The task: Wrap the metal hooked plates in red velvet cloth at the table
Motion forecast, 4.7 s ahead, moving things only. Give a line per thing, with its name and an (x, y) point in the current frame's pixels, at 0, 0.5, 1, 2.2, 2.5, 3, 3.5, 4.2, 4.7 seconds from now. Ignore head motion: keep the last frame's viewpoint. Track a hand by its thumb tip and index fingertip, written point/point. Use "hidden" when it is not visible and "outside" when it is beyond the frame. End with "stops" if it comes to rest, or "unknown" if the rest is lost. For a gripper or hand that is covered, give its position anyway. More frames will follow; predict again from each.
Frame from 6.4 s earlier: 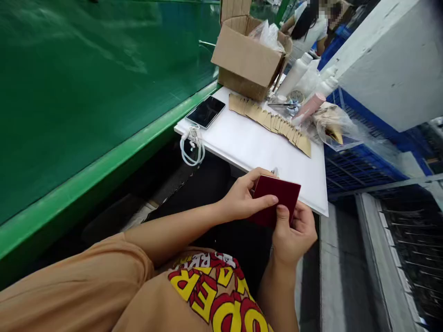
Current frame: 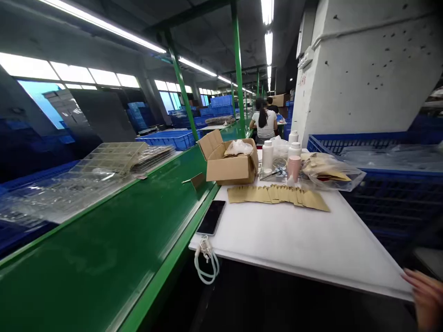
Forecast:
red velvet cloth square: hidden hidden hidden (269, 184) (262, 179) (266, 182) (266, 183) (265, 180) (298, 180)
tan backing paper square: (317, 201) (317, 201) (317, 198) (276, 186) (335, 168) (337, 166) hidden hidden hidden

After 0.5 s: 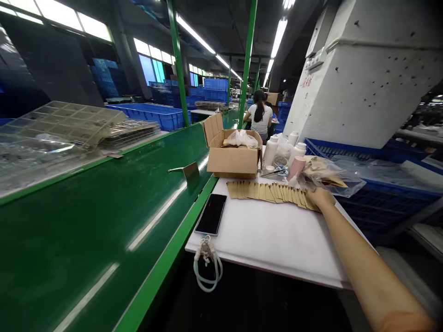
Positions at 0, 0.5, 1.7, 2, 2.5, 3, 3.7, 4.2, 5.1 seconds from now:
red velvet cloth square: hidden hidden (280, 183) (273, 176) (278, 181) (278, 181) (279, 178) (310, 182) (342, 216)
shiny metal hooked plate: (191, 173) (191, 173) (191, 173) (191, 173) (191, 173) (191, 173) (191, 173) (191, 173) (231, 194)
tan backing paper square: (313, 201) (317, 201) (284, 186) (341, 174) (337, 173) hidden hidden hidden hidden
right hand: (307, 188)/(312, 193) (310, 185)/(312, 190) (284, 186)/(289, 189) (342, 178)/(343, 179) (343, 174)/(341, 171) (320, 172)/(320, 172) (286, 184)/(285, 180) (317, 186)/(317, 187) unknown

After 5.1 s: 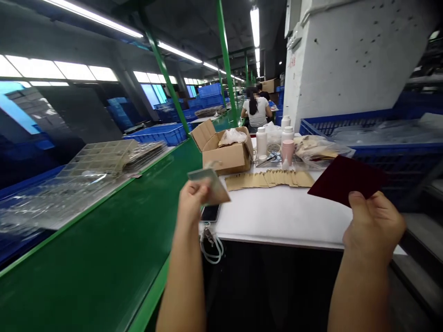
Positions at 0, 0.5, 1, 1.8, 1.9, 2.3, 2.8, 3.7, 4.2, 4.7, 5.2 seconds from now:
red velvet cloth square: (316, 187) (337, 211) (285, 219) (281, 212) (282, 212) (282, 212) (283, 212) (282, 211) (276, 211) (268, 210) (282, 211)
shiny metal hooked plate: (210, 186) (281, 207) stops
left hand: (209, 186)/(202, 186) (278, 207)/(274, 200) (273, 221)/(271, 223) (271, 207)/(270, 213) stops

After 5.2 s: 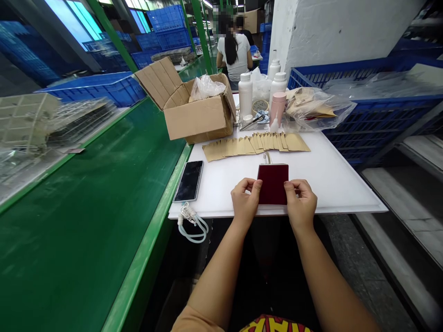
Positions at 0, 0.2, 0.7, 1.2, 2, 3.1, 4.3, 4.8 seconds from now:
left hand: (260, 180)/(259, 187) (260, 180)/(259, 187) (260, 179)/(260, 186) (260, 179)/(259, 186) (260, 178)/(259, 186) (258, 167)/(251, 186) (271, 166)/(273, 163) (259, 174)/(262, 173)
right hand: (288, 182)/(286, 189) (287, 182)/(286, 188) (287, 181)/(286, 188) (286, 180)/(286, 187) (286, 180)/(285, 188) (283, 170)/(284, 185) (292, 175)/(294, 194) (275, 172)/(279, 177)

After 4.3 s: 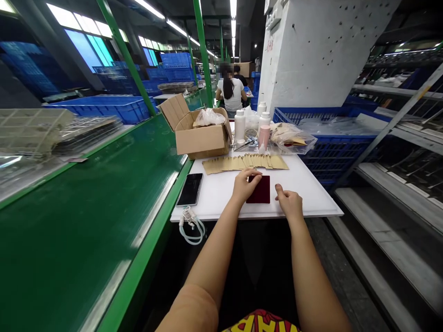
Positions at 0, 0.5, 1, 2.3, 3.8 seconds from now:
red velvet cloth square: (259, 189) (259, 189) (260, 189) (276, 203) (278, 229)
shiny metal hooked plate: (259, 188) (258, 189) (260, 188) (282, 209) (284, 233)
left hand: (259, 177)/(260, 175) (250, 183)/(253, 183) (258, 192)/(255, 190) (270, 224)/(261, 196) (273, 232)/(266, 222)
right hand: (275, 185)/(277, 200) (262, 182)/(265, 187) (263, 199)/(269, 193) (289, 216)/(280, 218) (292, 226)/(281, 212)

